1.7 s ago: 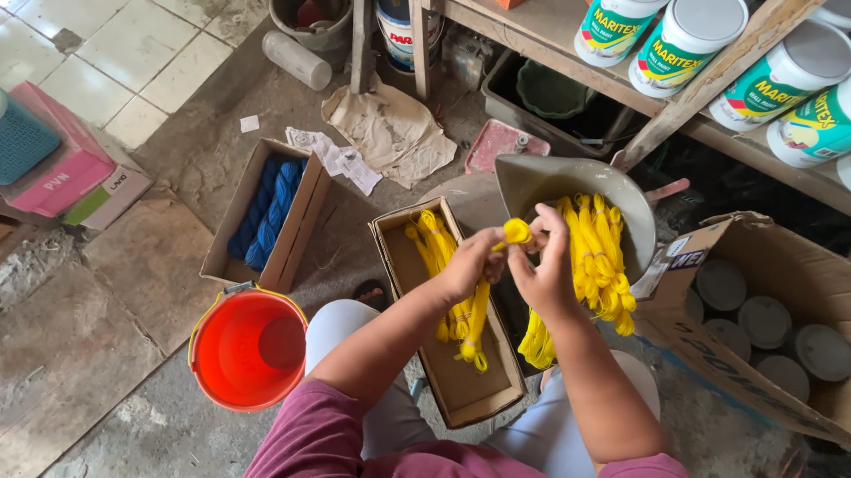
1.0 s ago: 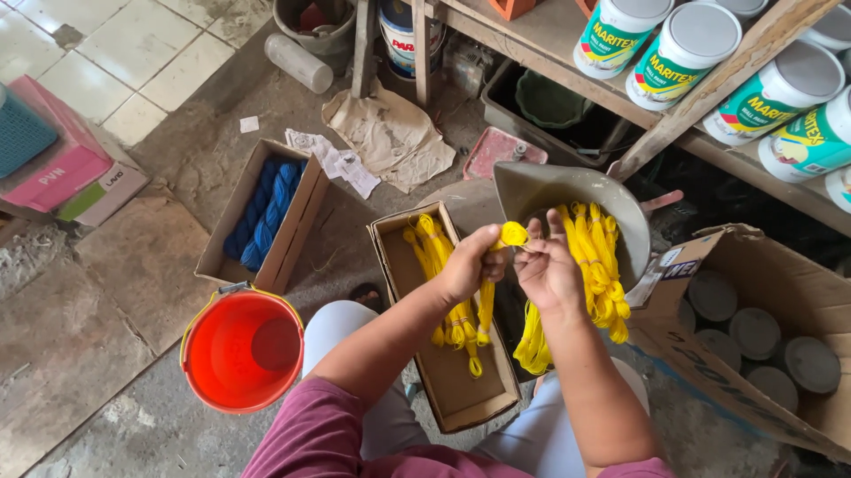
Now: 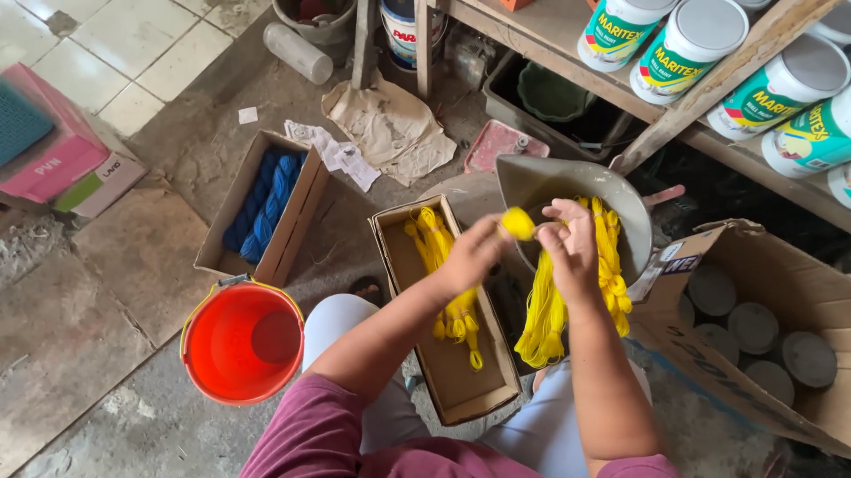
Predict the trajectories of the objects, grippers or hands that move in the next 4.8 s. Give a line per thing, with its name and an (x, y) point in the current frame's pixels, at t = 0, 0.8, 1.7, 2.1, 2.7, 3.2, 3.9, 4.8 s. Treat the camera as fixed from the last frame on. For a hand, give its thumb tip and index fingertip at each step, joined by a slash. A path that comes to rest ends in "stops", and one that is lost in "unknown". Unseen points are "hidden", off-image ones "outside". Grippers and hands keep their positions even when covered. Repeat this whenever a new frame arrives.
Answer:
yellow string skein: (489, 246) (574, 206) (429, 264) (437, 273) (445, 260) stops
yellow string skein: hidden hidden hidden hidden (575, 265) (598, 249) (523, 228) (497, 247)
left hand: (510, 237)/(513, 213) (426, 188)/(454, 184) (424, 237)/(412, 239) (427, 238)/(403, 237) (499, 239)/(493, 230) (506, 236)/(503, 230) (530, 223)/(542, 216) (516, 225)/(524, 220)
right hand: (543, 231)/(559, 204) (549, 232)/(536, 230) (500, 249)/(499, 237) (623, 226)/(624, 220) (557, 286)/(539, 277) (567, 251)/(582, 249) (519, 233)/(505, 234) (522, 216)/(523, 212)

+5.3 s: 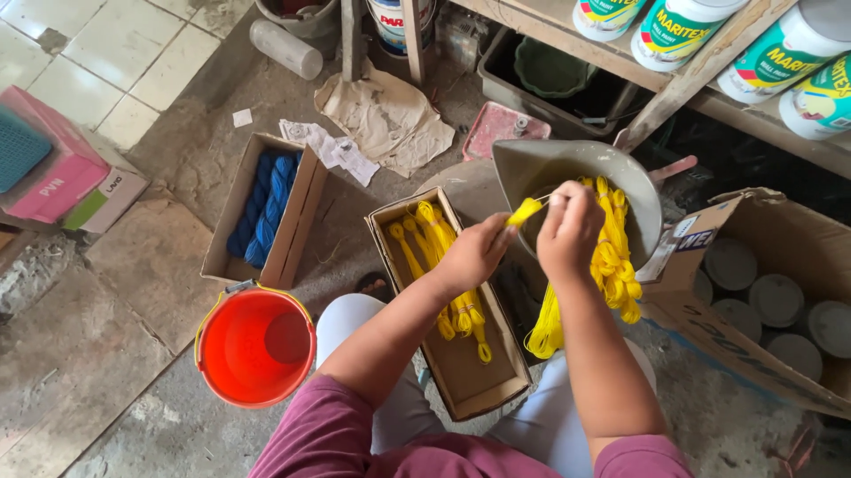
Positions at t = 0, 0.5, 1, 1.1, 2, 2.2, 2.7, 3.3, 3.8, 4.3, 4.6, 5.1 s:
yellow string skein: (489, 246) (464, 255) (441, 232) (435, 225) (397, 218) (417, 210) (461, 204) (460, 236) (463, 246) (456, 253) (429, 227) (447, 241)
left hand: (516, 231)/(516, 219) (471, 187)/(479, 191) (404, 158)/(415, 160) (389, 154)/(401, 155) (321, 172)/(336, 174) (330, 176)/(344, 179) (461, 222)/(445, 220) (495, 229)/(480, 225) (498, 240)/(493, 215) (495, 247)/(490, 235) (449, 195)/(457, 193) (471, 251)/(465, 184)
right hand: (564, 195)/(559, 193) (579, 189)/(576, 191) (537, 198)/(534, 218) (529, 197)/(525, 221) (462, 273)/(465, 239) (488, 232)/(495, 216) (523, 205)/(524, 198) (544, 209)/(559, 195) (509, 216)/(513, 212) (601, 197)/(602, 194) (475, 313)/(471, 306) (504, 266)/(496, 261)

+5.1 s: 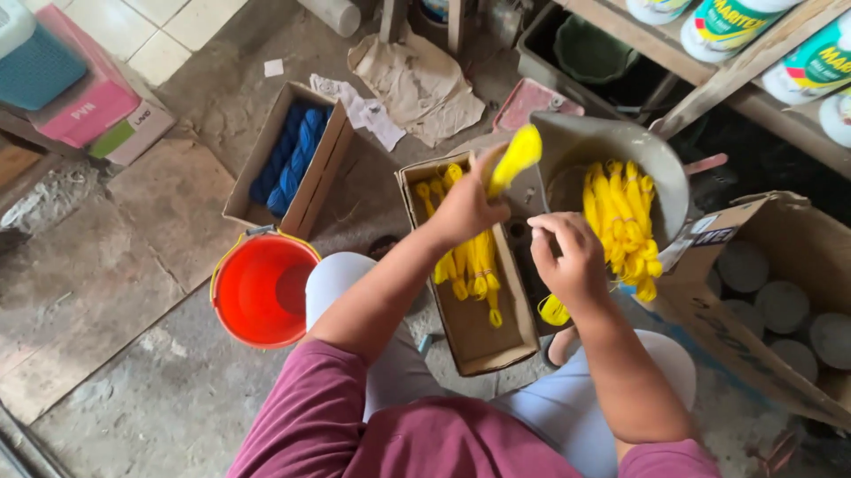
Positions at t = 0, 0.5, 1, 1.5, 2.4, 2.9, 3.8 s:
yellow string skein: (481, 199) (495, 243) (532, 167) (579, 156) (500, 213) (495, 191) (485, 234)
left hand: (504, 212)/(507, 145) (517, 249)/(547, 184) (533, 205)/(498, 125) (422, 135)/(459, 135) (479, 146)/(534, 168) (523, 181)/(520, 184) (514, 245)/(505, 242)
right hand: (537, 228)/(530, 221) (528, 249)/(533, 227) (584, 211)/(585, 212) (572, 201)/(562, 203) (482, 271)/(486, 278) (492, 223)/(485, 243) (522, 246)/(505, 206)

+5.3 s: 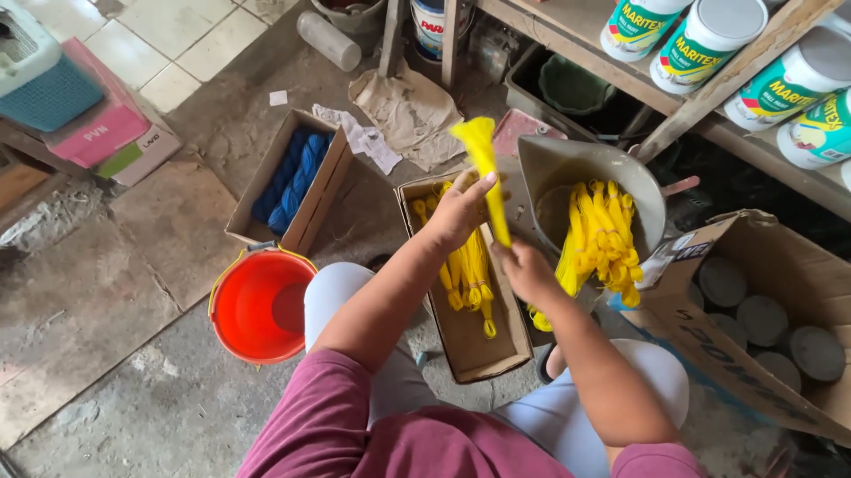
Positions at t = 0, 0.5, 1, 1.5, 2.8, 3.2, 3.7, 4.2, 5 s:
yellow string skein: (493, 197) (475, 232) (447, 210) (459, 208) (486, 236) (485, 232) (495, 238) stops
thin rubber band: hidden hidden hidden hidden (526, 240) (540, 229) (533, 224) (525, 219) (525, 219)
left hand: (496, 173)/(489, 164) (488, 170)/(481, 198) (447, 151)/(444, 189) (481, 165)/(463, 189) (527, 205)/(520, 210) (521, 197)/(514, 203) (528, 200)/(523, 207) stops
right hand: (493, 248)/(498, 269) (460, 263)/(464, 293) (489, 267)/(487, 269) (481, 338)/(478, 342) (532, 234)/(528, 221) (555, 222)/(544, 220) (537, 203)/(536, 209) (532, 220)/(532, 207) (533, 215)/(524, 209)

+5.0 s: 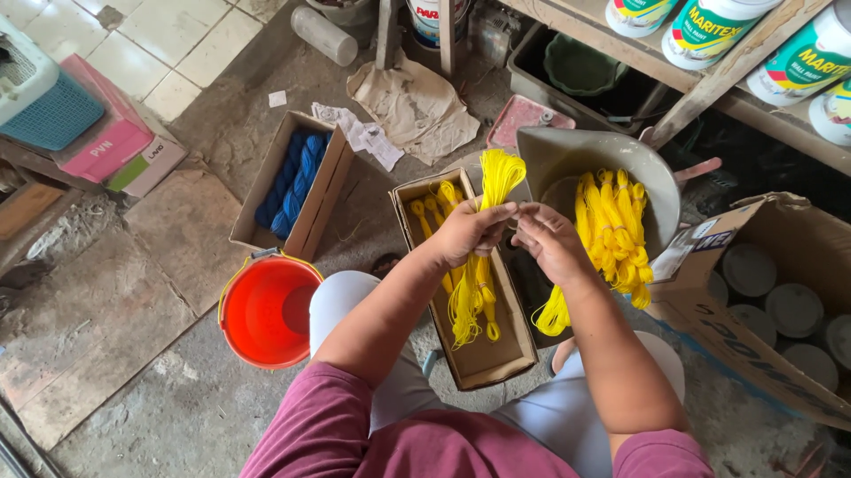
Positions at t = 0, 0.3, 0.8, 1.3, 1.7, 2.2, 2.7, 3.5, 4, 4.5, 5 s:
yellow string skein: (479, 246) (479, 244) (479, 245) (482, 243) (476, 237) (493, 245) (488, 241) (494, 242) (485, 238) (482, 249) (501, 244)
thin rubber band: (515, 222) (524, 211) (531, 209) (533, 218) (519, 218) (555, 197) (546, 205) (533, 215) (527, 211) (521, 208) (527, 212)
left hand: (512, 206)/(507, 215) (509, 201)/(500, 211) (529, 216)/(522, 215) (533, 221)/(526, 218) (526, 214)/(518, 219) (534, 239)/(515, 239) (522, 247)/(507, 239) (531, 211)/(524, 234) (527, 241)/(510, 238) (510, 203)/(517, 211) (541, 234)/(526, 235)
right hand: (523, 217)/(514, 211) (538, 211)/(533, 196) (542, 212)/(544, 201) (543, 215)/(547, 203) (529, 237)/(522, 237) (541, 228)/(547, 180) (523, 234)/(528, 206) (565, 209)/(573, 187) (545, 225)/(594, 158) (526, 223)/(530, 190) (565, 202)/(582, 174)

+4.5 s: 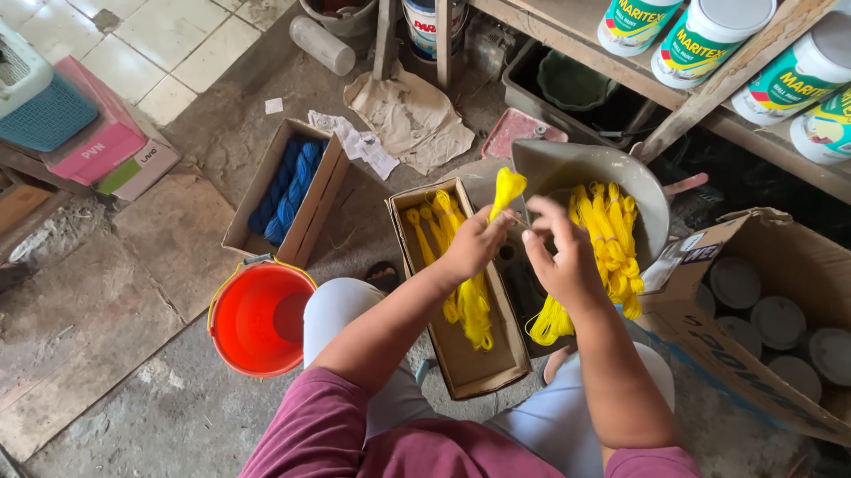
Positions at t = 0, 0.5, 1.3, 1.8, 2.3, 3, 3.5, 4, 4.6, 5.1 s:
yellow string skein: (480, 259) (500, 254) (496, 254) (484, 246) (486, 250) (486, 266) (483, 262) (479, 249) (444, 212) (472, 233)
thin rubber band: (520, 219) (526, 223) (536, 230) hidden hidden (545, 215) (519, 223) (523, 230) hidden hidden
left hand: (508, 214)/(515, 222) (539, 246)/(524, 246) (532, 234)/(518, 240) (517, 252)/(506, 243) (518, 255)/(510, 246) (524, 231)/(512, 253) (509, 208)/(505, 233) (517, 212)/(506, 233) (452, 167)/(448, 178) (437, 171)/(444, 203)
right hand: (525, 235)/(529, 202) (563, 214)/(579, 188) (555, 228)/(599, 169) (542, 229)/(599, 171) (530, 230)/(541, 200) (546, 222)/(554, 207) (517, 234)/(519, 228) (537, 240)/(538, 234) (498, 260)/(501, 275) (506, 221)/(496, 231)

